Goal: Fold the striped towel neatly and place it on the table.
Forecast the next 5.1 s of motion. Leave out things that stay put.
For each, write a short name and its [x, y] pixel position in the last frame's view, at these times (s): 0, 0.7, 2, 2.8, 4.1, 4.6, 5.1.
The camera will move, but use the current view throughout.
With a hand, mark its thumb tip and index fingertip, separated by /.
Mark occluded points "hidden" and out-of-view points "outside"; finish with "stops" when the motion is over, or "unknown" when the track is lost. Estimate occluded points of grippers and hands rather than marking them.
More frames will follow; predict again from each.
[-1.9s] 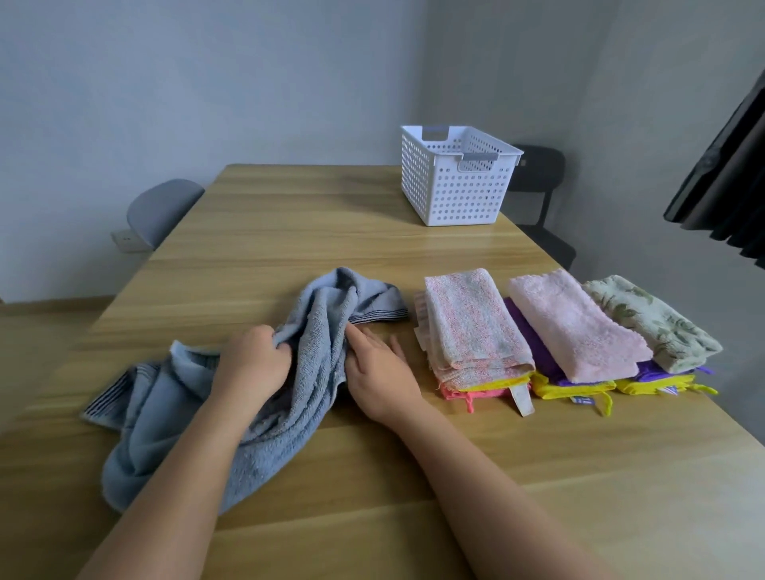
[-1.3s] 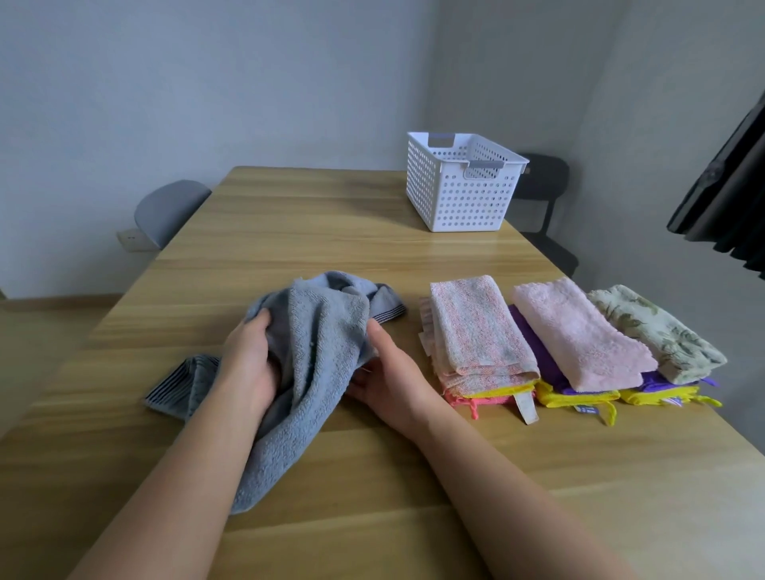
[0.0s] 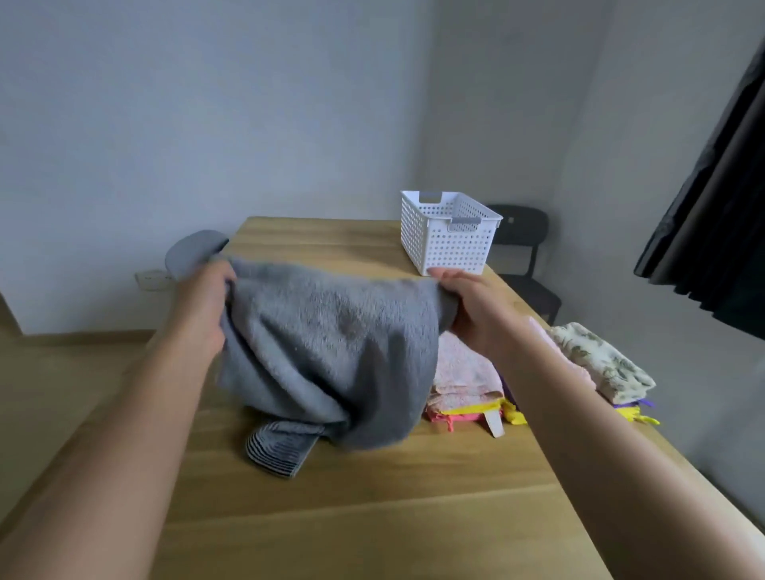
gray striped towel: [332, 353] [335, 443] [318, 440] [342, 324] [329, 473] [328, 488] [340, 488]
left hand: [239, 277]/[217, 275] [305, 338]/[306, 335] [277, 318]/[269, 327] [304, 265]/[314, 259] [334, 385]/[326, 403] [332, 370]/[317, 384] [361, 394]/[357, 396]
right hand: [439, 281]/[425, 271] [395, 340]/[387, 346] [387, 370]/[388, 376] [378, 312]/[375, 310] [375, 428]/[385, 438] [383, 432]/[397, 446] [394, 434]/[405, 449]

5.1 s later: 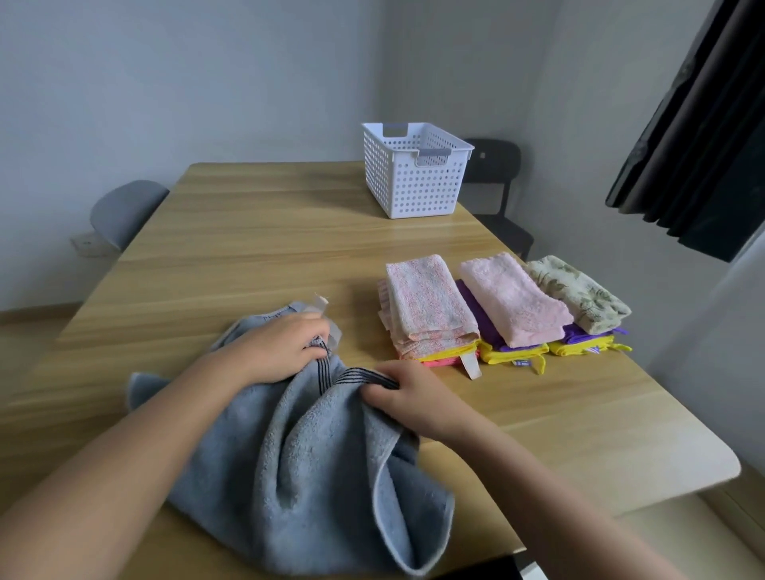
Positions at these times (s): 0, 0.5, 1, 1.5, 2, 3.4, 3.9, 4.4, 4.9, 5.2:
gray striped towel: [311, 448] [371, 486] [381, 454] [385, 458] [428, 465] [451, 471] [423, 434] [417, 429] [422, 432] [429, 431]
left hand: [328, 348]/[322, 351] [352, 351]/[333, 357] [348, 346]/[329, 350] [391, 313]/[379, 302] [474, 325]/[455, 314] [498, 346]/[494, 339] [482, 326]/[480, 324] [470, 326]/[472, 321] [469, 327]/[475, 324] [471, 352]/[453, 346]
right hand: [364, 388]/[378, 402] [463, 430]/[484, 446] [442, 410]/[447, 414] [443, 358]/[428, 340] [465, 338]/[457, 345] [510, 328]/[532, 338] [498, 334]/[505, 348] [492, 340]/[497, 346] [489, 342]/[483, 325] [497, 316]/[499, 326]

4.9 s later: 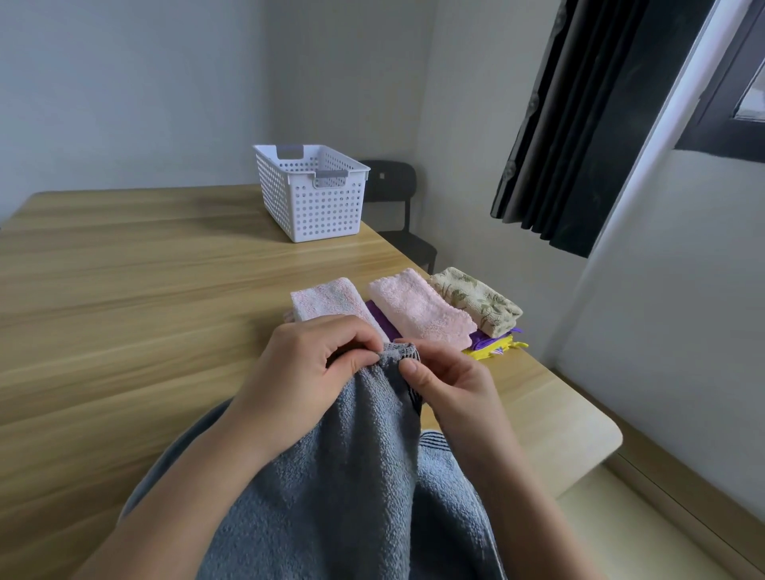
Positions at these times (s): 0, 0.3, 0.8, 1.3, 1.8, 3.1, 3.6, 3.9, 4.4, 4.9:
gray striped towel: [341, 484] [347, 483] [385, 457] [480, 410] [478, 269] [416, 298] [398, 302] [336, 411] [360, 416] [361, 434]
left hand: [379, 356]/[384, 351] [382, 385]/[364, 380] [311, 442]/[283, 430] [250, 378]/[225, 366] [241, 14]/outside [181, 11]/[180, 24] outside [175, 177]/[172, 196] [535, 563]/[505, 511] [539, 513]/[516, 516]
right hand: [401, 367]/[394, 349] [404, 340]/[408, 350] [472, 270]/[470, 279] [631, 200]/[628, 210] outside/[763, 86] [670, 118]/[655, 131] [651, 80]/[647, 108] [507, 232]/[515, 251] [496, 281]/[493, 293] [486, 363]/[496, 376]

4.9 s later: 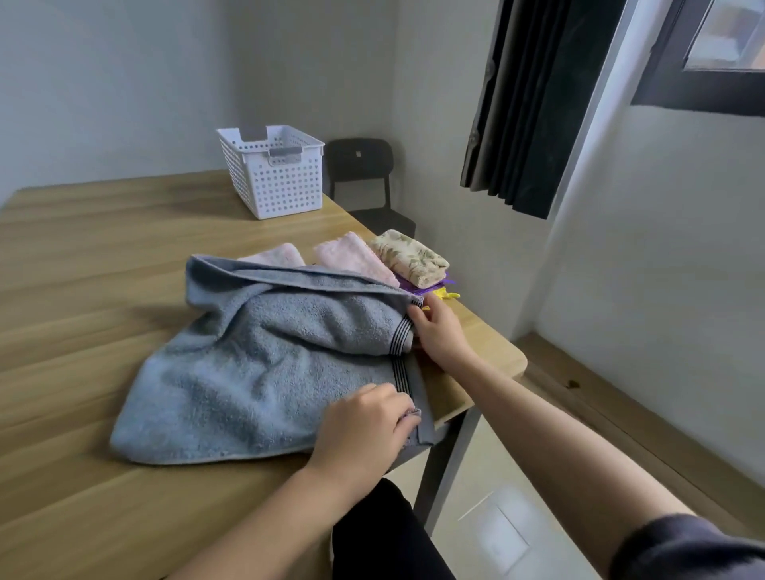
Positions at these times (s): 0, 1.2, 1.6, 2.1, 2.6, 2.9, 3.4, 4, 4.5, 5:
gray striped towel: [281, 365] [271, 323] [134, 228] [234, 138] [270, 190] [269, 193] [258, 247] [278, 439] [291, 454] [289, 443]
left hand: [419, 415]/[406, 421] [255, 302]/[278, 287] outside outside outside [13, 4]/outside [14, 70]/[23, 63] [114, 326]/[119, 345] [160, 382]/[157, 385] [155, 378]/[147, 379]
right hand: [403, 306]/[413, 318] [383, 234]/[362, 224] [337, 89]/[320, 68] outside [454, 0]/[432, 17] [438, 33]/[423, 52] [419, 70]/[405, 103] [424, 307]/[417, 322] [401, 347]/[408, 355] [398, 340]/[405, 344]

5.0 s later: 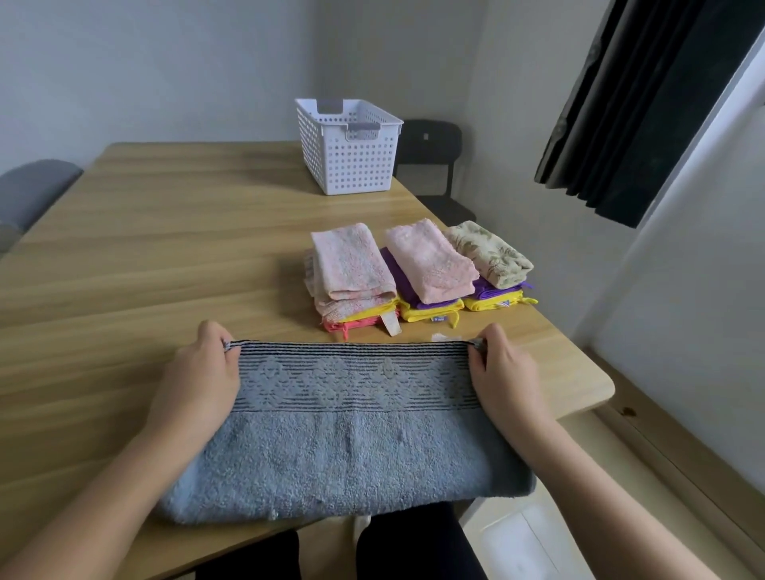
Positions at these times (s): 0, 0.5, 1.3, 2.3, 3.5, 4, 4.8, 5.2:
gray striped towel: [353, 431] [347, 431] [363, 393] [349, 402] [425, 418] [427, 405] [429, 381] [411, 324]
left hand: [231, 343]/[224, 343] [239, 353]/[231, 344] [256, 318]/[231, 315] [282, 379]/[268, 350] [295, 529]/[339, 394] [323, 409]/[374, 360] [380, 330]/[384, 333] [382, 137]/[394, 156]
right hand: [474, 342]/[481, 347] [466, 346]/[480, 346] [462, 323]/[485, 319] [393, 396]/[397, 340] [432, 451]/[402, 421] [458, 410]/[442, 432] [493, 370]/[462, 361] [531, 181]/[498, 202]

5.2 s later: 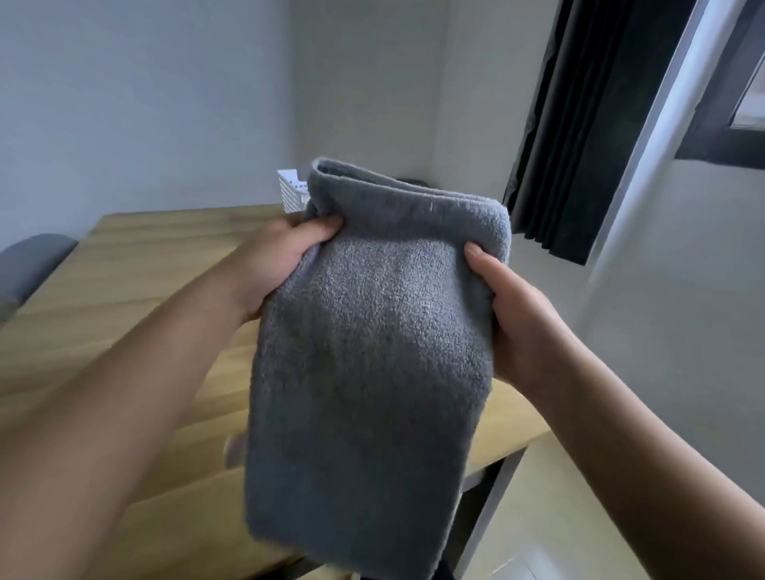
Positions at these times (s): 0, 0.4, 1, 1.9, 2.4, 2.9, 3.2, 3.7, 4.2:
gray striped towel: [377, 365] [380, 415] [371, 421] [363, 469] [320, 440] [310, 445] [310, 443] [298, 438] [281, 407]
left hand: [344, 221]/[355, 233] [345, 311]/[358, 305] [324, 343]/[346, 320] [344, 442]/[344, 370] [277, 405]/[264, 385] [308, 454]/[299, 387] [279, 417]/[252, 372] [248, 409]/[246, 369] [249, 368]/[252, 350]
right hand: [458, 248]/[436, 264] [436, 325]/[423, 330] [432, 356]/[420, 355] [397, 452]/[407, 395] [372, 400]/[381, 365] [313, 467]/[325, 399] [352, 410]/[350, 386] [355, 421]/[362, 387] [315, 427]/[318, 389]

